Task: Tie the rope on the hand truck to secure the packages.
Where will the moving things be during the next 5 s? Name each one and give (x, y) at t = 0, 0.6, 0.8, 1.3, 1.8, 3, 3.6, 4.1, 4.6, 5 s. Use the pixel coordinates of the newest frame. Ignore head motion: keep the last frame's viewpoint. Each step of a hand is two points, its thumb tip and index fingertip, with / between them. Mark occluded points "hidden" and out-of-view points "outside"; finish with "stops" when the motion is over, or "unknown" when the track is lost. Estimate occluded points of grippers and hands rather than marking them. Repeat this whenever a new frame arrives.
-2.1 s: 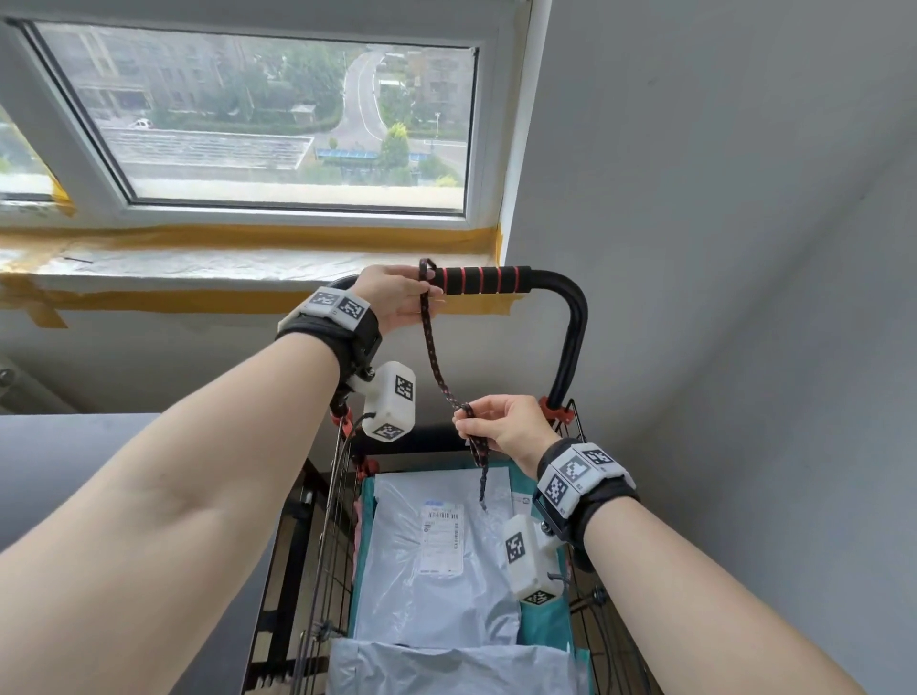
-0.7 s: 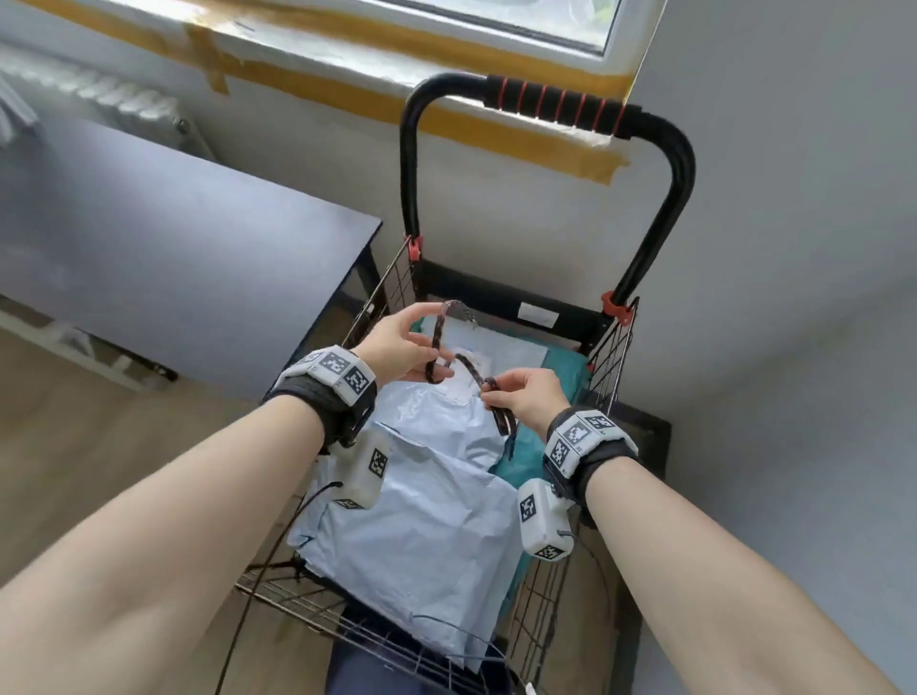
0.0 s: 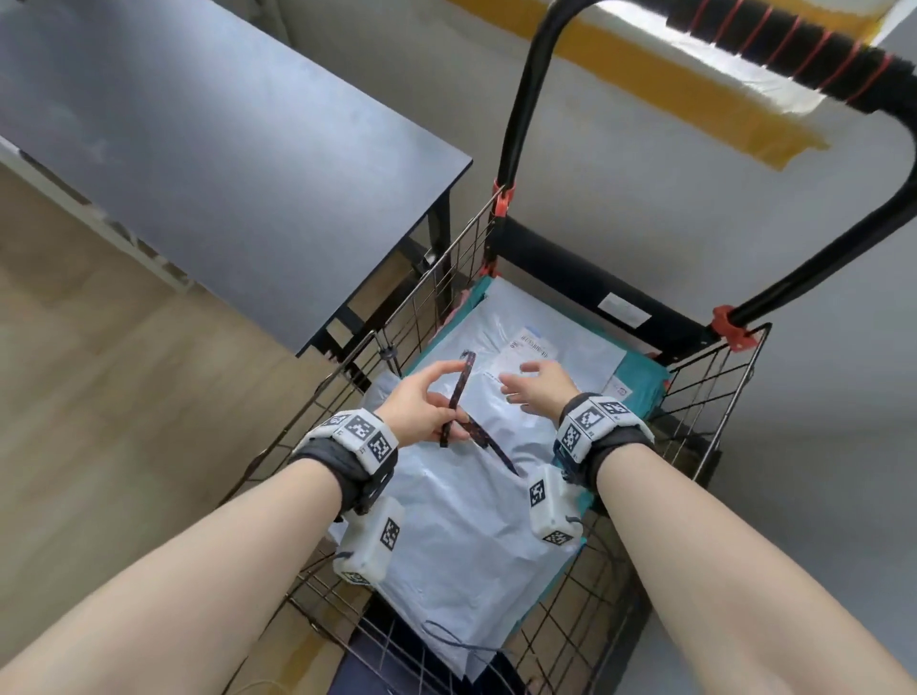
black and red bungee cord with metal hooks: (464, 420) (445, 396) (488, 388) (454, 380) (442, 401) (446, 381) (462, 364) (473, 383) (464, 371) (471, 383)
left hand: (457, 413)/(469, 367) (438, 407)/(454, 366) (440, 401)/(442, 376) (419, 382)/(422, 366) (410, 379)/(418, 364) (442, 377)/(444, 388) (457, 419)/(457, 436) (447, 370)/(425, 362) (460, 366)/(446, 367) (453, 394)/(449, 399)
right hand: (495, 374)/(519, 368) (464, 325)/(464, 319) (460, 313)/(454, 305) (446, 303)/(437, 298) (421, 311)/(409, 302) (425, 323)/(424, 325) (454, 397)/(454, 400) (470, 432)/(470, 436) (492, 453)/(485, 448) (515, 472)/(510, 448)

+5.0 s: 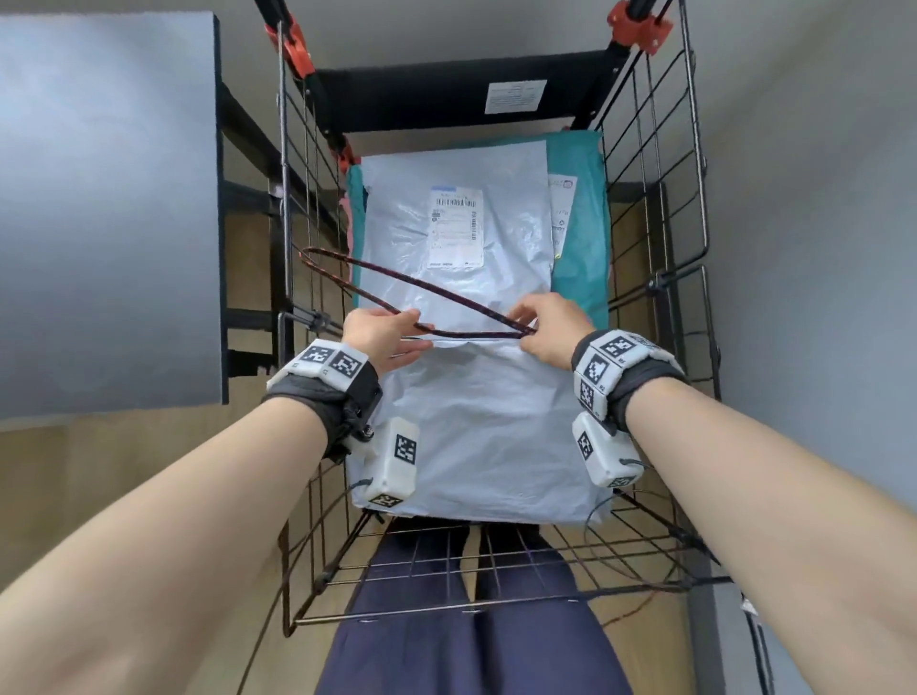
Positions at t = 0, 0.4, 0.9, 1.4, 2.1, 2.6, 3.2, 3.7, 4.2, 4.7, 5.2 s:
black and red bungee cord with metal hooks: (426, 288) (442, 295) (464, 311) (489, 321) (514, 345) (532, 347) (579, 319) (577, 316) (536, 354) (529, 325) (502, 319)
left hand: (417, 312)/(418, 320) (422, 328)/(421, 329) (463, 296)/(460, 304) (494, 300)/(487, 305) (552, 326)/(541, 332) (597, 316)/(595, 324) (615, 334)/(618, 342) (629, 330)/(625, 336) (615, 340)/(620, 345) (581, 287)/(578, 290) (563, 263)/(559, 262)
right hand: (529, 337)/(508, 319) (544, 347)/(533, 343) (545, 361)/(549, 356) (548, 350)/(561, 342) (558, 356)/(565, 347) (564, 355)/(560, 351) (560, 355)/(558, 353) (556, 345)/(568, 339) (558, 356)/(566, 351) (637, 355)/(631, 347) (650, 357)/(641, 353)

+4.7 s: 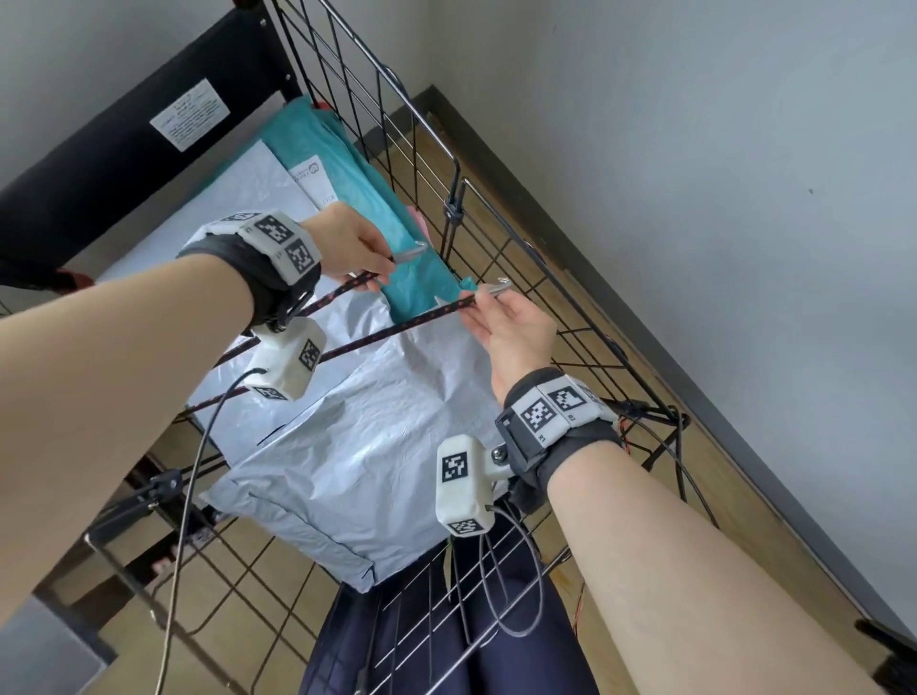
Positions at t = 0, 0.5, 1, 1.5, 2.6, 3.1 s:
black and red bungee cord with metal hooks: (370, 338) (344, 348) (327, 353) (276, 289) (289, 264) (296, 256)
left hand: (391, 266)/(392, 270) (356, 257)/(354, 258) (346, 243)/(352, 248) (325, 235)/(323, 244) (318, 240)/(323, 240) (289, 265)/(298, 261)
right hand: (480, 294)/(469, 291) (497, 284)/(488, 284) (461, 259)/(459, 281) (331, 242)/(328, 242) (386, 172)/(373, 177) (382, 189)/(374, 188)

